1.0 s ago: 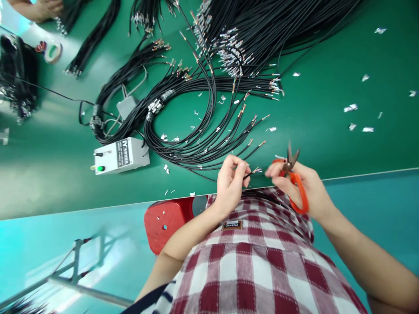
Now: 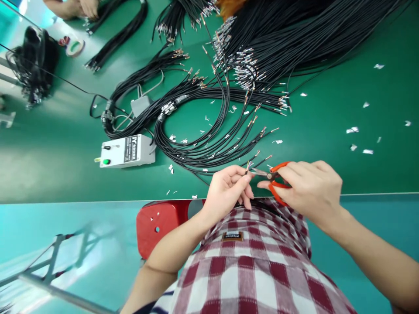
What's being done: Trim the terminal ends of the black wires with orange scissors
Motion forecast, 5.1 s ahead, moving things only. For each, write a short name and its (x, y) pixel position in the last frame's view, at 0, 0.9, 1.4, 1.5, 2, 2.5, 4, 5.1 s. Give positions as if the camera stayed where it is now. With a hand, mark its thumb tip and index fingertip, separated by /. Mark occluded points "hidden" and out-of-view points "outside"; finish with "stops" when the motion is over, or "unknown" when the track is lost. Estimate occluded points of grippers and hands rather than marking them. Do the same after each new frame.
orange-handled scissors: (275, 179) (272, 182) (298, 186) (292, 195) (264, 176) (265, 177) (254, 177) (248, 176)
single black wire: (246, 173) (243, 175) (248, 177) (245, 177) (236, 176) (236, 176) (226, 175) (222, 176)
left hand: (256, 173)/(252, 180) (253, 174)/(249, 178) (255, 178)/(251, 181) (249, 176)/(249, 180) (239, 174)/(243, 177) (239, 175)/(243, 178) (231, 174)/(232, 182) (226, 176)/(226, 185)
right hand: (264, 182)/(282, 180) (265, 180)/(283, 188) (277, 186)/(284, 192) (268, 192)/(282, 197) (256, 180)/(272, 173) (264, 175)/(280, 181) (246, 176)/(264, 177) (240, 176)/(256, 173)

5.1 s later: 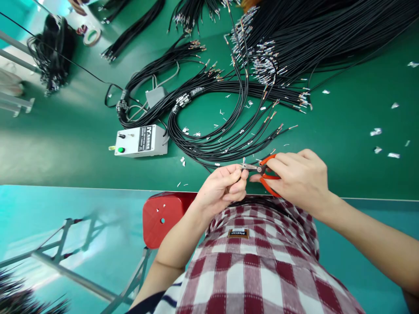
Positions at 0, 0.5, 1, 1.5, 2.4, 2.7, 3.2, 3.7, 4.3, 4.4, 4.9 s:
orange-handled scissors: (264, 172) (289, 193) (307, 222) (323, 225) (302, 224) (299, 224) (318, 192) (306, 186) (289, 176) (293, 187) (277, 184)
single black wire: (241, 170) (243, 164) (252, 167) (264, 170) (264, 192) (264, 191) (268, 191) (271, 192) (262, 181) (259, 181) (253, 179)
left hand: (246, 170)/(244, 179) (249, 165)/(253, 167) (258, 167)/(257, 174) (269, 173)/(264, 180) (283, 200)/(277, 197) (283, 200)/(271, 199) (274, 192)/(277, 195) (276, 193)/(277, 192) (263, 185)/(267, 175) (260, 182)/(263, 173) (257, 178)/(259, 168)
right hand: (257, 172)/(272, 170) (266, 190)/(281, 198) (310, 197)/(305, 226) (328, 208)/(324, 239) (299, 216)/(297, 240) (296, 216)/(297, 242) (289, 191)/(292, 189) (279, 184)/(285, 184) (268, 174)/(268, 177) (270, 179)/(275, 178) (265, 184)/(281, 184)

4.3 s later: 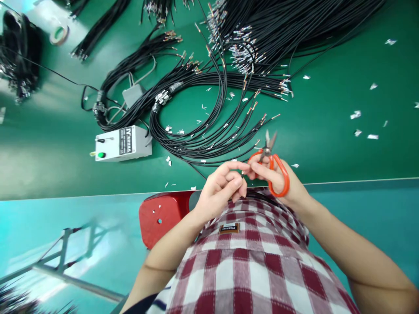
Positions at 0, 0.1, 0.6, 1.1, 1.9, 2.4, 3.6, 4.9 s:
orange-handled scissors: (270, 166) (274, 176) (260, 176) (260, 178) (293, 173) (334, 141) (396, 145) outside
tied bundle of black wires: (156, 128) (156, 128) (156, 128) (156, 128) (156, 128) (166, 136) (20, 98) (203, 145)
single black wire: (242, 174) (240, 174) (233, 172) (232, 174) (245, 181) hidden hidden hidden
left hand: (242, 178)/(248, 168) (240, 175)/(245, 166) (236, 171)/(240, 161) (234, 173)/(240, 163) (249, 184)/(244, 163) (224, 151)/(213, 124) unknown
right hand: (250, 166)/(251, 169) (251, 170)/(258, 169) (248, 176)/(265, 175) (251, 176)/(268, 180) (269, 173)/(275, 175) (303, 135)/(313, 138) (388, 129)/(371, 130) outside/(384, 142)

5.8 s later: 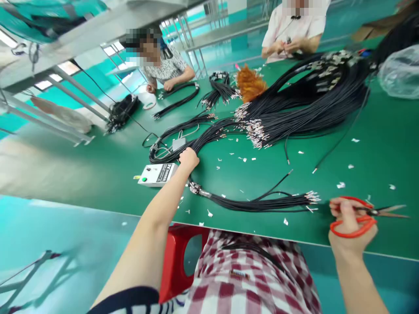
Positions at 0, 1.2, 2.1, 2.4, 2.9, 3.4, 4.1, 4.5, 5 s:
orange-handled scissors: (360, 215) (378, 222) (387, 233) (321, 245) (291, 239) (289, 239) (290, 240) (290, 237) (285, 244)
tied bundle of black wires: (192, 179) (214, 171) (206, 173) stops
single black wire: hidden hidden (302, 212) (274, 243) (262, 242) (260, 236) (262, 233) (261, 234) (256, 233)
left hand: (196, 159)/(190, 153) (245, 186)/(247, 183) (291, 218)/(288, 224) (275, 249)/(269, 256) (268, 245)/(264, 249) (265, 239)/(262, 240) (262, 231)/(260, 238) (265, 238)/(260, 239) (259, 234)/(260, 235)
right hand: (342, 200)/(340, 202) (366, 205)/(352, 208) (372, 217)/(362, 219) (295, 237)/(297, 241) (270, 239)/(277, 241) (270, 234)/(278, 238) (269, 234)/(275, 238) (269, 230)/(277, 235) (264, 236)/(274, 239)

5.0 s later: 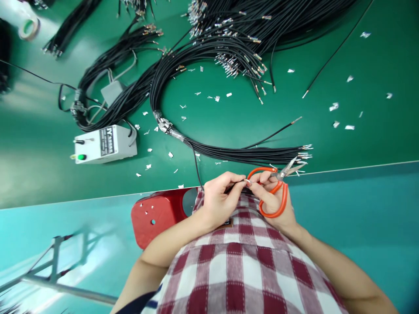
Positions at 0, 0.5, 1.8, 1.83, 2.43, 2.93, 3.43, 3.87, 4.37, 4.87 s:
orange-handled scissors: (274, 185) (279, 184) (274, 196) (274, 195) (271, 198) (287, 186) (271, 201) (273, 210) (303, 183) (290, 181)
single black wire: (241, 181) (245, 182) (244, 182) (244, 182) (244, 178) (258, 195) (251, 202) (246, 187) (256, 186) (256, 183)
left hand: (244, 183)/(246, 182) (244, 184)/(249, 187) (253, 178)/(245, 185) (254, 178)/(245, 185) (250, 175)/(245, 182) (262, 189)/(255, 200) (265, 207)/(257, 216) (243, 194)/(247, 195) (262, 185)/(252, 186) (256, 183)/(258, 165)
right hand: (250, 183)/(261, 183) (253, 180)/(266, 181) (249, 202)/(272, 203) (249, 202)/(272, 203) (249, 196)/(268, 202) (267, 185)/(272, 188) (267, 200)/(276, 204) (263, 225)/(269, 212) (269, 185)/(283, 187) (261, 179)/(277, 180)

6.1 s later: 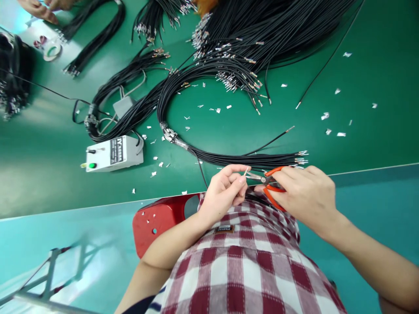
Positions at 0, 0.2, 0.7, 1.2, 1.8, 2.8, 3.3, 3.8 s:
orange-handled scissors: (270, 183) (270, 183) (294, 198) (307, 195) (322, 192) (282, 202) (284, 191) (280, 188)
single black wire: (244, 176) (245, 176) (246, 182) (214, 181) (214, 181) hidden hidden hidden
single black wire: hidden hidden hidden hidden (245, 201) (255, 195) (254, 194) (251, 189)
left hand: (249, 175)/(249, 169) (249, 176)/(251, 171) (252, 186)/(256, 179) (268, 178)/(267, 174) (244, 206)/(243, 207) (258, 199)/(253, 200) (260, 195)/(256, 198) (253, 188)/(254, 197)
right hand: (262, 182)/(275, 181) (264, 182)/(277, 183) (270, 202)/(284, 209) unknown

